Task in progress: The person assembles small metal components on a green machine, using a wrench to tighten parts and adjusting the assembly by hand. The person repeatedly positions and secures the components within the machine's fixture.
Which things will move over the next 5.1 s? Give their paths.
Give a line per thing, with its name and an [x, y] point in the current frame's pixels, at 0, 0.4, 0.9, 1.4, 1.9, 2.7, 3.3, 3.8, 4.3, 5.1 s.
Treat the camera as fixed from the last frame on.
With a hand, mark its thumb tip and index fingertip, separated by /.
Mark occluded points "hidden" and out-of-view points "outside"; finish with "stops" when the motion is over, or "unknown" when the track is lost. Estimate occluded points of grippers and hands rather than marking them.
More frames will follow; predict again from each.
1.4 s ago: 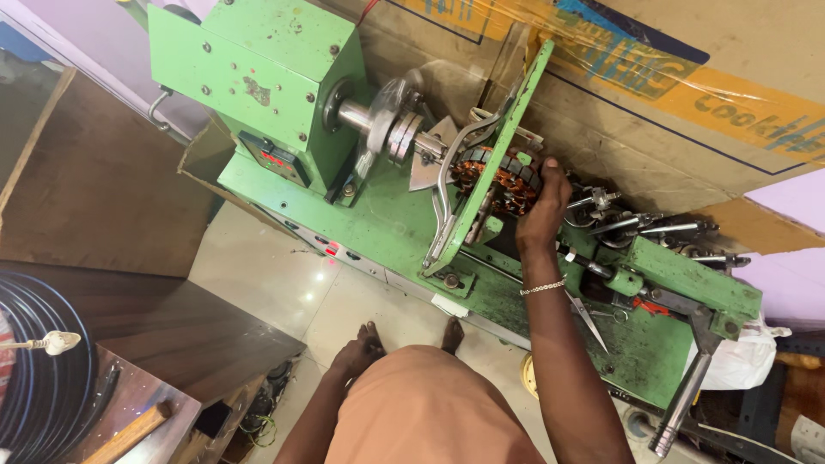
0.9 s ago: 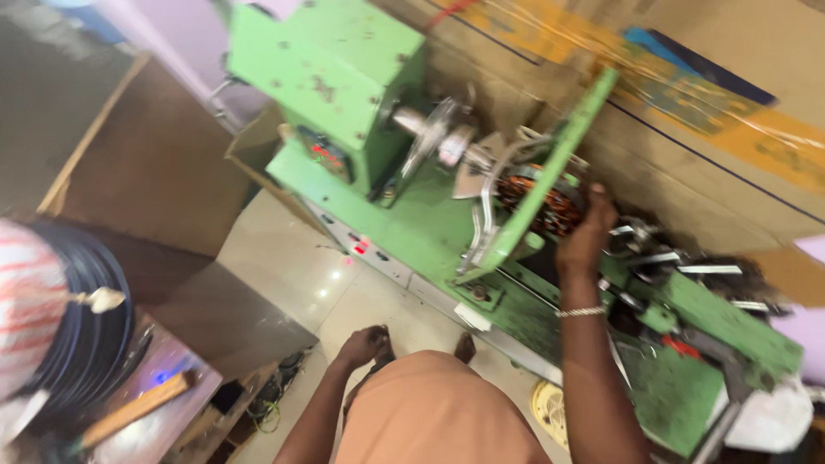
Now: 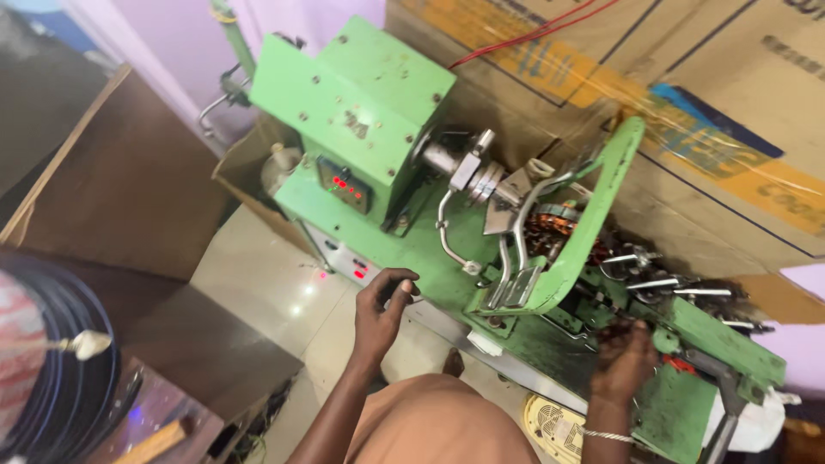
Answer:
copper-wound stator: [554, 236] [554, 236] [554, 236] [554, 236] [561, 237] [571, 241] [627, 264] [627, 264] [627, 264] [601, 276]
steel lever handle: [722, 434] [722, 434] [722, 434] [722, 434] [722, 434] [722, 434] [722, 434] outside outside hidden
left hand: [410, 278]/[414, 276] [562, 156]/[550, 133] [485, 323]/[495, 293] [492, 327]/[491, 297] [488, 280]/[502, 250] [477, 287]/[496, 288] [468, 290]/[477, 296] [472, 309]/[474, 297] [457, 324]/[467, 321] [438, 416]/[437, 402]
right hand: [642, 322]/[628, 325] [611, 343]/[601, 341] [602, 276]/[594, 278] [541, 282]/[530, 244] [538, 296]/[534, 269] [539, 278]/[552, 264] [695, 395]/[713, 404] outside unknown

